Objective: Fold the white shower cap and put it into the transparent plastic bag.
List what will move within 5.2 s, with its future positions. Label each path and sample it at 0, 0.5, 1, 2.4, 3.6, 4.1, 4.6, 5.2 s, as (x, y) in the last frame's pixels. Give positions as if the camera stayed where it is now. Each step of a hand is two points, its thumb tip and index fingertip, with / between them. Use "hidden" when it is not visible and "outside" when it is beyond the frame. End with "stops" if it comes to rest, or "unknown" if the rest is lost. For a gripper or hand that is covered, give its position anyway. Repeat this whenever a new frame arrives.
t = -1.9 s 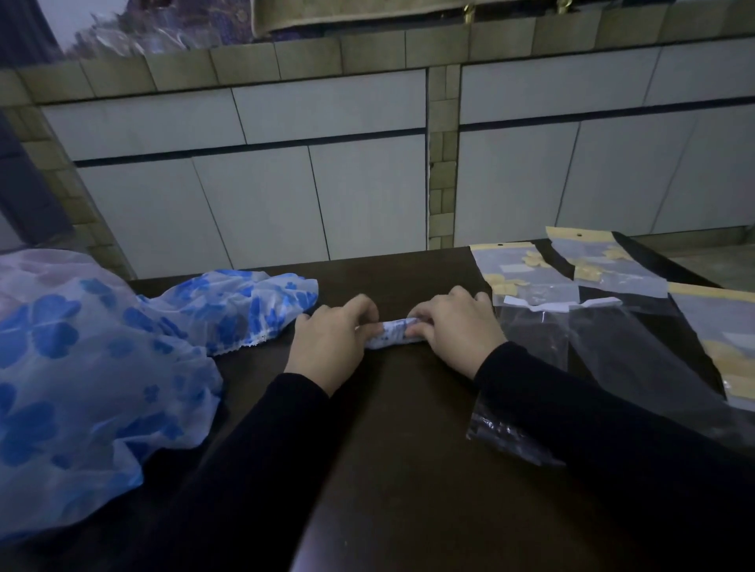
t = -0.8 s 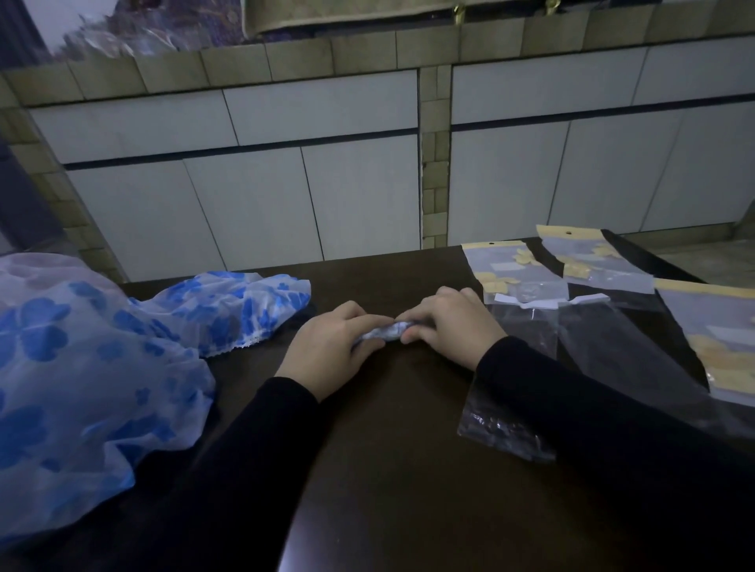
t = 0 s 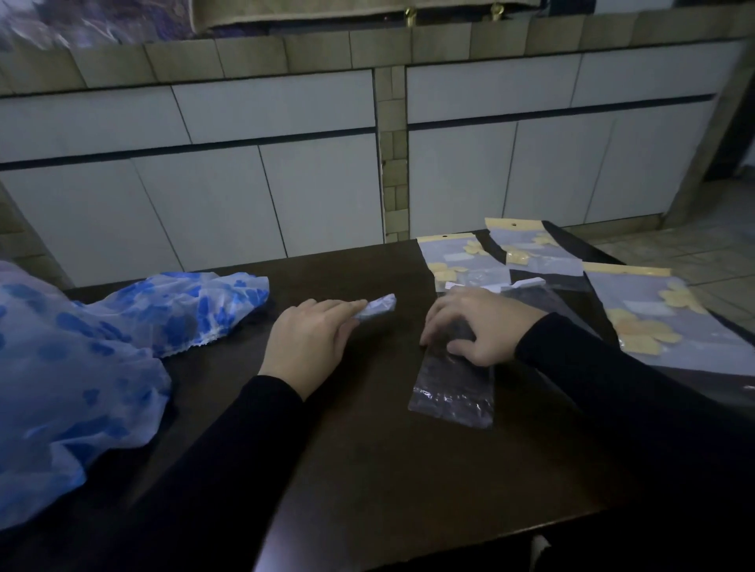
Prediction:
rolled white patterned shower cap: (363, 313) (362, 308) (323, 295) (311, 321) (326, 327) (343, 332) (360, 329) (381, 327)
narrow transparent plastic bag: (460, 357) (449, 343) (402, 285) (405, 321) (393, 321) (392, 322) (386, 324) (382, 327)
left hand: (354, 325)/(361, 301) (354, 321)/(358, 295) (315, 304)/(317, 280) (303, 321)/(330, 293) (310, 331)/(305, 322) (307, 336)/(308, 320) (328, 329)/(322, 319) (327, 320)/(327, 304)
right hand: (440, 345)/(415, 343) (411, 327)/(406, 330) (393, 274)/(386, 273) (358, 323)/(362, 306) (356, 327)/(348, 307) (364, 328)/(350, 309) (358, 336)/(355, 309) (365, 330)/(358, 310)

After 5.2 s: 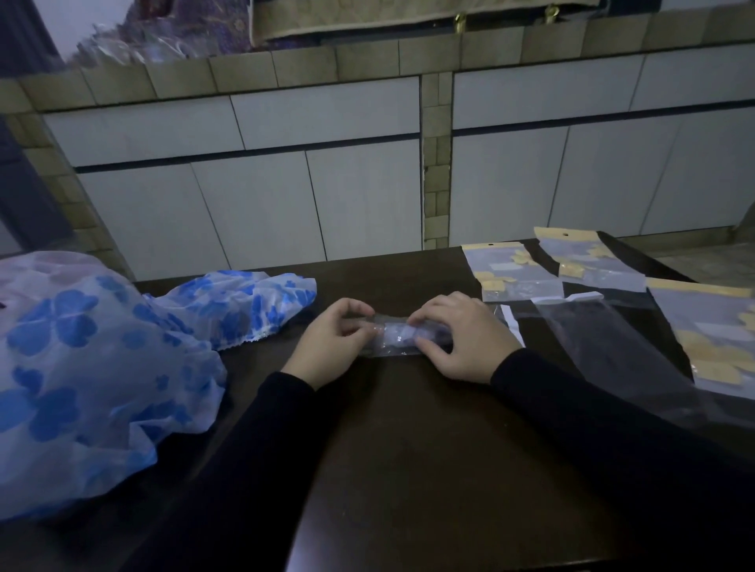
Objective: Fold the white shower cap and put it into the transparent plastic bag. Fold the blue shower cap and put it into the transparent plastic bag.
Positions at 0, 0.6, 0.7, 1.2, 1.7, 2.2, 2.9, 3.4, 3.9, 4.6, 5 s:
rolled white patterned shower cap: (427, 335) (397, 314) (388, 308) (389, 272) (396, 273) (396, 273) (396, 273) (396, 273) (396, 273) (398, 275) (381, 270)
narrow transparent plastic bag: (429, 335) (403, 315) (391, 308) (382, 274) (395, 276) (395, 276) (395, 276) (395, 276) (395, 276) (400, 277) (383, 272)
small blue clover shower cap: (234, 305) (234, 305) (234, 305) (234, 305) (234, 295) (245, 283) (368, 275) (388, 381) (390, 379) (400, 375) (396, 371)
left hand: (374, 325)/(374, 309) (332, 335)/(317, 318) (332, 336)/(317, 319) (332, 333)/(323, 321) (276, 309)/(263, 273) (283, 274)/(283, 252) (313, 251)/(304, 252) (333, 301)/(336, 305) (327, 308)/(332, 300) (393, 355)/(381, 311) (384, 359)/(376, 311)
right hand: (411, 337)/(405, 316) (381, 311)/(381, 287) (372, 301)/(372, 281) (370, 284)/(359, 262) (294, 307)/(286, 271) (300, 274)/(300, 253) (399, 207)/(373, 226) (442, 305)/(417, 303) (411, 302)/(413, 314) (411, 276)/(412, 269) (414, 275)/(407, 264)

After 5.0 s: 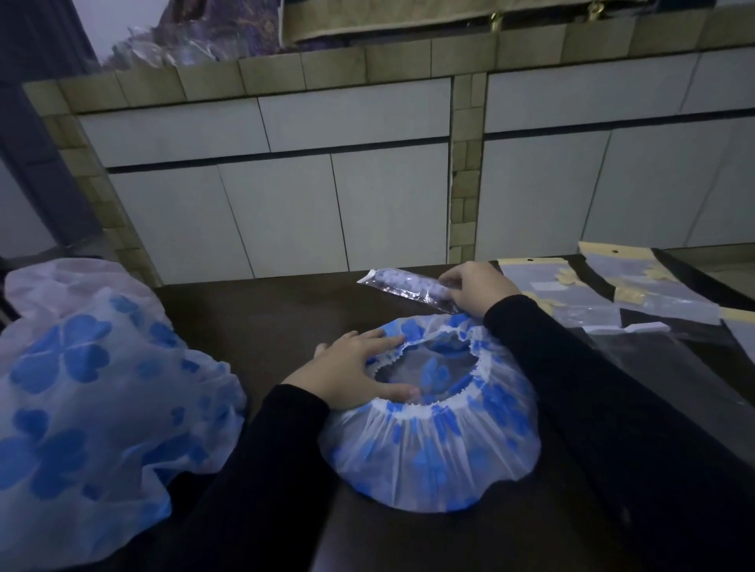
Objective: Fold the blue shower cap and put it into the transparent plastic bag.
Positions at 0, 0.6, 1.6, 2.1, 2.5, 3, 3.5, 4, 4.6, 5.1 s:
small blue clover shower cap: (431, 407) (430, 407) (424, 418) (410, 411) (397, 436) (411, 412) (405, 425) (414, 413) (406, 412) (405, 412)
left hand: (417, 392)/(407, 334) (345, 332)/(361, 303) (343, 295)/(347, 309) (329, 299)/(327, 295) (359, 287)/(357, 307) (364, 311)/(364, 295) (411, 473)/(382, 365) (466, 506)/(430, 371) (402, 367)/(366, 304) (403, 378)/(344, 327)
right hand: (448, 293)/(440, 280) (448, 312)/(466, 325) (444, 281)/(459, 308) (435, 311)/(449, 320) (416, 324)/(442, 329) (448, 296)/(456, 282) (448, 397)/(443, 359) (452, 397)/(447, 356) (384, 348)/(375, 302) (387, 363)/(393, 321)

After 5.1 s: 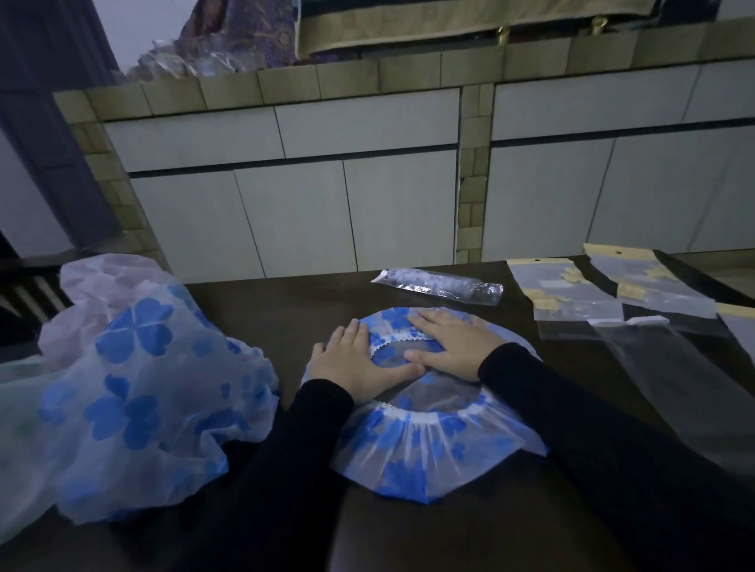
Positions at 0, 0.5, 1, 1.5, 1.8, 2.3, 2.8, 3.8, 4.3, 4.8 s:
small blue clover shower cap: (422, 395) (426, 395) (424, 375) (434, 346) (429, 363) (423, 358) (429, 361) (406, 420) (412, 417) (409, 383)
left hand: (420, 363)/(364, 319) (418, 381)/(404, 399) (424, 394)/(424, 401) (373, 348)/(374, 348) (360, 354)/(346, 364) (351, 339)/(338, 341) (438, 354)/(420, 317) (435, 353)/(432, 329) (409, 367)/(398, 342) (400, 343)/(399, 323)
right hand: (405, 351)/(408, 314) (467, 391)/(479, 391) (484, 377)/(496, 387) (501, 354)/(495, 338) (499, 347)/(507, 323) (493, 334)/(503, 334) (436, 353)/(422, 326) (432, 363)/(404, 360) (420, 355)/(416, 325) (408, 382)/(402, 349)

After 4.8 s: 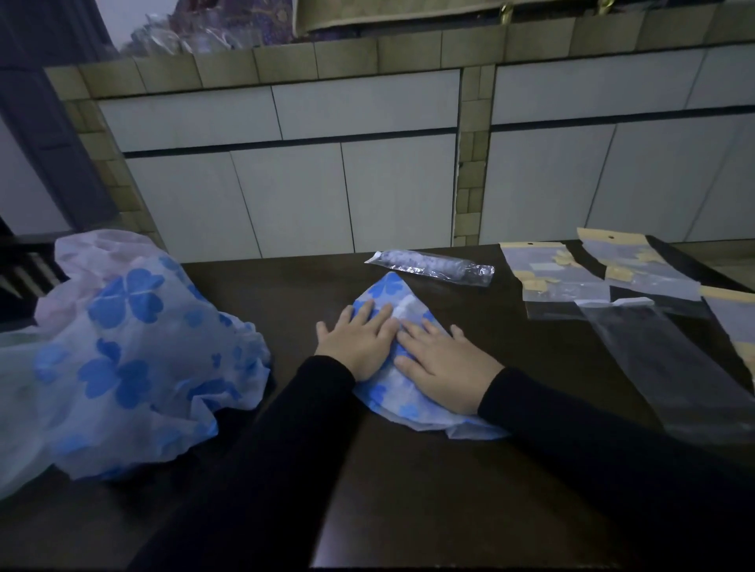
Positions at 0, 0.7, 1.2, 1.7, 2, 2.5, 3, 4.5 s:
small blue clover shower cap: (399, 360) (408, 359) (392, 356) (392, 350) (392, 350) (391, 349) (394, 339) (393, 336)
left hand: (390, 321)/(390, 302) (426, 361)/(411, 368) (419, 396)/(411, 392) (422, 408)/(412, 404) (422, 401)/(406, 406) (421, 410)/(417, 407) (409, 390)/(401, 399) (396, 389)/(395, 381)
right hand: (396, 357)/(393, 327) (474, 392)/(439, 381) (451, 415)/(442, 408) (447, 385)/(449, 390) (437, 391)/(466, 394) (441, 404)/(440, 399) (433, 373)/(441, 378) (431, 369)/(431, 374)

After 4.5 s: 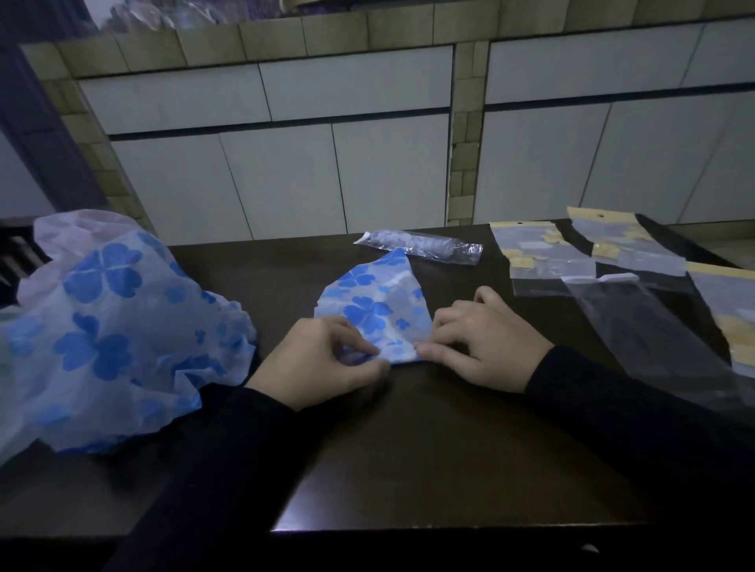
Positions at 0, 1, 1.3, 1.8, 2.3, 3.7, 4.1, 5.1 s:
small blue clover shower cap: (377, 311) (383, 311) (382, 310) (379, 310) (382, 309) (390, 312) (389, 313) (397, 317)
left hand: (381, 364)/(380, 356) (365, 334)/(361, 343) (369, 338)/(364, 335) (388, 362)/(382, 338) (373, 353)/(368, 340) (380, 332)/(381, 335) (382, 356)/(377, 329) (373, 330)/(372, 328)
right hand: (415, 343)/(416, 349) (416, 318)/(422, 334) (411, 320)/(409, 309) (409, 347)/(396, 325) (411, 341)/(406, 328) (408, 340)/(407, 347) (407, 337)/(407, 317) (418, 320)/(426, 317)

